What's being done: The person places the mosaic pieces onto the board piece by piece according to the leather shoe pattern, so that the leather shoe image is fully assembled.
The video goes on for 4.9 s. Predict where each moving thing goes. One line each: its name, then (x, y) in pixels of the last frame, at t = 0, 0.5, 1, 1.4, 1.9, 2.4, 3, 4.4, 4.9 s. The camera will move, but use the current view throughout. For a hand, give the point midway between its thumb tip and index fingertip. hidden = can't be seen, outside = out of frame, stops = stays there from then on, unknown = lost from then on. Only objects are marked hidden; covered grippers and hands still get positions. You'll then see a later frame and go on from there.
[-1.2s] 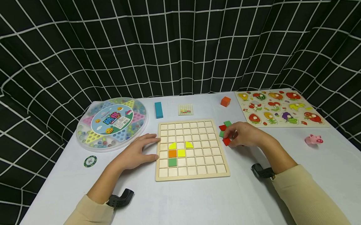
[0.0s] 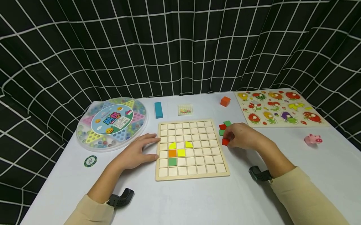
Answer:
red square tile: (225, 142) (224, 143) (214, 141) (200, 147) (188, 157) (181, 161) stops
right hand: (229, 143) (228, 144) (219, 140) (204, 145) (193, 155) (186, 159) (186, 161) (229, 144) (243, 144)

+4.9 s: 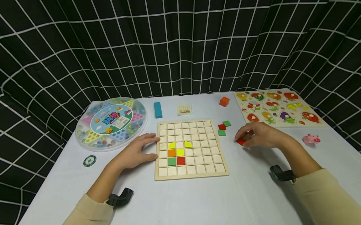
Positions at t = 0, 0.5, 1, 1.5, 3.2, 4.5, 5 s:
red square tile: (241, 142) (241, 141) (233, 139) (213, 143) (190, 160) stops
right hand: (242, 143) (244, 144) (237, 140) (218, 143) (195, 159) (210, 148) (229, 139)

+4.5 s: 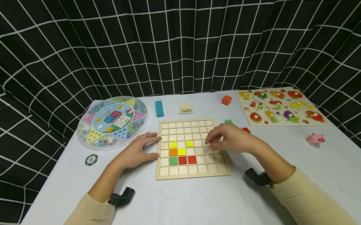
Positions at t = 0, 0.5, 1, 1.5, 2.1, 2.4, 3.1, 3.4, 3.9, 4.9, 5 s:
lime green square tile: (249, 137) (249, 137) (249, 137) (249, 136) (246, 140) (238, 140) (209, 151) (203, 155) (201, 159) stops
right hand: (212, 147) (231, 139) (246, 135) (251, 138) (250, 140) (242, 138) (213, 149) (208, 153) (205, 158) (226, 136) (227, 135)

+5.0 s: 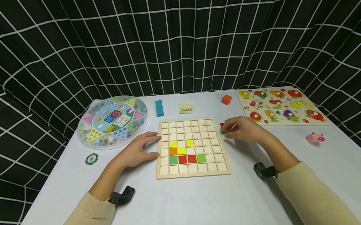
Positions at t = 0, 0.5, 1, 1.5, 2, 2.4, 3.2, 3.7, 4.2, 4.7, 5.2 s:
green square tile: (223, 131) (224, 132) (225, 132) (217, 139) (211, 155) (210, 157) stops
right hand: (226, 134) (227, 133) (229, 133) (222, 138) (216, 153) (214, 156) (213, 157) (221, 145) (228, 134) (232, 125) (233, 124)

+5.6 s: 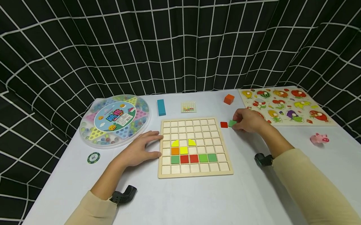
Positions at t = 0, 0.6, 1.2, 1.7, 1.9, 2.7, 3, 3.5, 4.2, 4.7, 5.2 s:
green square tile: (232, 124) (226, 123) (206, 133) (193, 146) (193, 149) stops
right hand: (237, 125) (231, 122) (211, 132) (199, 145) (198, 147) (197, 150) (200, 146) (214, 134) (228, 123) stops

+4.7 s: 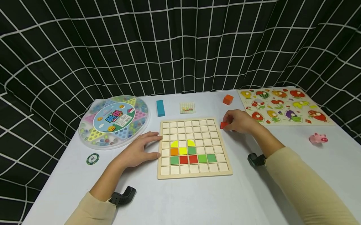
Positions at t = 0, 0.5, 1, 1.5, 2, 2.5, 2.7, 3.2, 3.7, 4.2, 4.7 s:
red square tile: (223, 125) (222, 124) (212, 131) (202, 145) (200, 150) stops
right hand: (228, 126) (227, 124) (217, 131) (208, 144) (205, 148) (203, 150) (204, 151) (206, 147) (219, 139) (234, 132) (250, 129)

